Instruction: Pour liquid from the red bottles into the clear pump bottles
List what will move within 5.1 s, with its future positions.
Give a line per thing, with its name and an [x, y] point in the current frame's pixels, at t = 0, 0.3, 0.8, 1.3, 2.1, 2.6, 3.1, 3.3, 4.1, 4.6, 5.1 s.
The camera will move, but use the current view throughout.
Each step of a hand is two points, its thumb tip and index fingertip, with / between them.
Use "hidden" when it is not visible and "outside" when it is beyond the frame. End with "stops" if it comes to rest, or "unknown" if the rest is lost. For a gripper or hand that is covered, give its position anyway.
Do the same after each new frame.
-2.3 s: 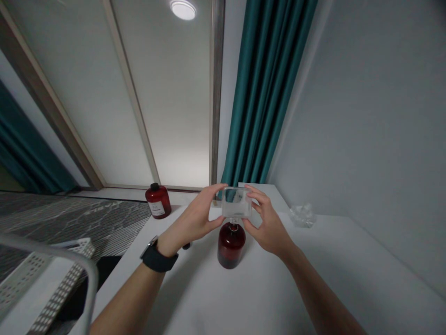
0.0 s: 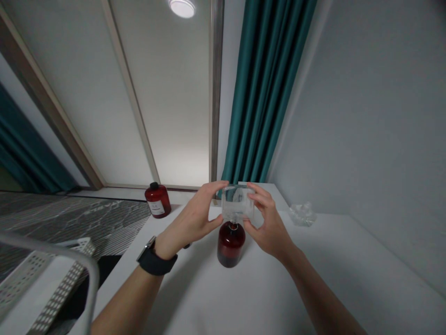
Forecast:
left hand: [224, 214]/[230, 184] [225, 214]/[230, 185] [225, 214]/[230, 186] [224, 213]/[229, 188] [223, 212]/[230, 189] [223, 211]/[231, 191] stops

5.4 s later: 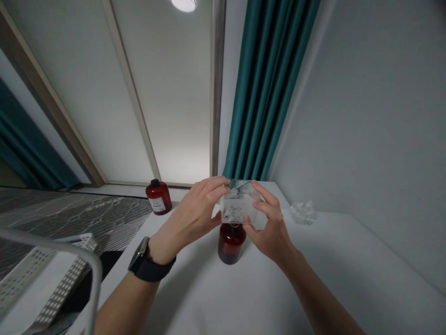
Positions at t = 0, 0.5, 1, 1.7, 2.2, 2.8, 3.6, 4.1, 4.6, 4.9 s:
clear square pump bottle: [239, 201] [239, 201] [239, 202] [237, 203] [228, 197] [201, 227] [210, 269] [215, 270] stops
dark red bottle: [231, 242] [231, 242] [231, 242] [231, 242] [231, 242] [231, 242] [235, 230] [238, 225] stops
left hand: [227, 209]/[233, 191] [227, 209]/[234, 192] [228, 210]/[233, 192] [227, 213]/[233, 186] [222, 212]/[221, 182] [195, 228]/[195, 213] [202, 266]/[207, 251] [205, 269]/[211, 252] [200, 257]/[207, 240] [181, 246]/[186, 234]
right hand: [248, 213]/[250, 206] [248, 214]/[249, 206] [248, 213]/[250, 206] [248, 215]/[248, 198] [249, 214]/[253, 191] [241, 246]/[246, 224] [250, 250]/[234, 229] [225, 281]/[227, 241] [227, 278]/[225, 244] [227, 276]/[226, 242]

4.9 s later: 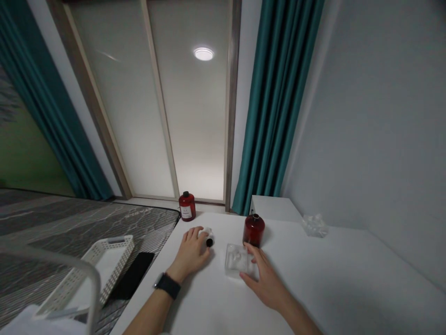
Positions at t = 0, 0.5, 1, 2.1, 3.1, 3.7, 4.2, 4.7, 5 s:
clear square pump bottle: [239, 261] [233, 258] [218, 237] [223, 237] stops
dark red bottle: [253, 231] [253, 231] [253, 231] [253, 231] [253, 232] [250, 259] stops
black screw cap: [209, 243] [206, 233] [202, 231] [241, 258] [278, 238] [271, 239] [260, 243] [251, 245] [251, 245]
left hand: [206, 247]/[210, 237] [206, 237]/[207, 231] [202, 234]/[203, 228] [237, 261]/[239, 252] [257, 234]/[252, 212] [252, 265]/[250, 236] [245, 268]/[248, 250] stops
right hand: [245, 273]/[243, 245] [239, 266]/[241, 243] [222, 245]/[226, 230] [244, 261]/[244, 256] [276, 240]/[274, 234] [271, 240]/[267, 233] [263, 249]/[260, 242] [255, 249]/[249, 243] [255, 251]/[255, 239]

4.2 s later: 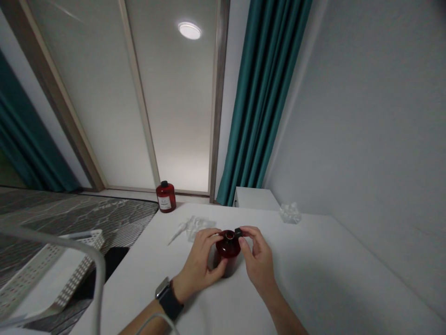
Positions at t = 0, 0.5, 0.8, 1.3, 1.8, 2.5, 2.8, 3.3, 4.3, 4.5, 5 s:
black screw cap: [238, 232] [229, 234] stops
right hand: [241, 237]/[239, 230] [234, 237]/[228, 232] [233, 239]/[234, 228] [236, 241]/[234, 232] [236, 241]/[234, 229] [237, 241]/[238, 225] [237, 242]/[239, 224] [236, 242]/[235, 228] [232, 239]/[231, 227] [233, 239]/[232, 228] [233, 240]/[234, 232]

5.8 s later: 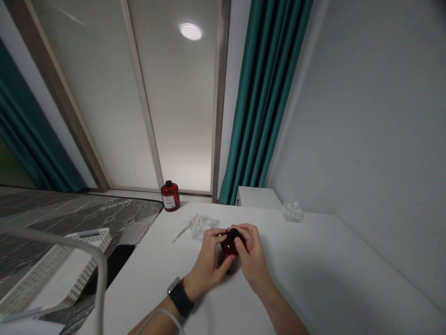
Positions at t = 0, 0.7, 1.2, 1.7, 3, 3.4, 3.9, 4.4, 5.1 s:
clear square pump bottle: [204, 226] [204, 226] [204, 226] [204, 226] [204, 226] [204, 226] [203, 228] [215, 237] [225, 245]
dark red bottle: [231, 248] [237, 247] [241, 247] [237, 249] [228, 210] [226, 205] stops
black screw cap: [234, 234] [241, 233] [246, 232] [243, 234] [229, 196] [228, 192] stops
left hand: [229, 254]/[228, 238] [226, 252]/[230, 237] [227, 252]/[235, 250] [195, 233]/[200, 221] [199, 237]/[205, 227] [199, 238]/[205, 227] [196, 235]/[198, 222] [206, 243]/[210, 235] [195, 232]/[196, 226]
right hand: [237, 236]/[239, 229] [241, 236]/[244, 226] [243, 235]/[240, 223] [242, 237]/[239, 226] [229, 219]/[241, 199] [228, 213]/[239, 197] [222, 226]/[223, 213] [222, 247]/[223, 229] [231, 254]/[231, 236]

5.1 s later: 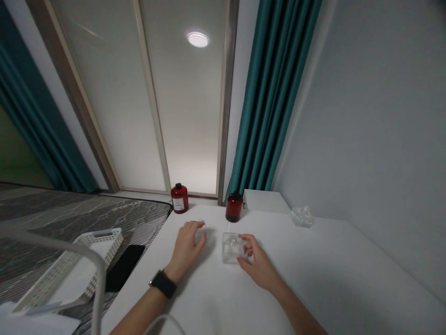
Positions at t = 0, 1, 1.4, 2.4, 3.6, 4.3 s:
clear square pump bottle: [234, 248] [239, 249] [239, 249] [239, 254] stops
white pump head with tube: [199, 228] [234, 243] [246, 239] [242, 241] stops
left hand: [204, 235]/[205, 229] [226, 247]/[230, 241] [235, 247]/[239, 234] [235, 265]/[236, 238] [236, 257]/[238, 249] [236, 257]/[237, 247]
right hand: [240, 258]/[240, 240] [241, 250]/[242, 234] [249, 241]/[250, 231] [244, 246]/[247, 226] stops

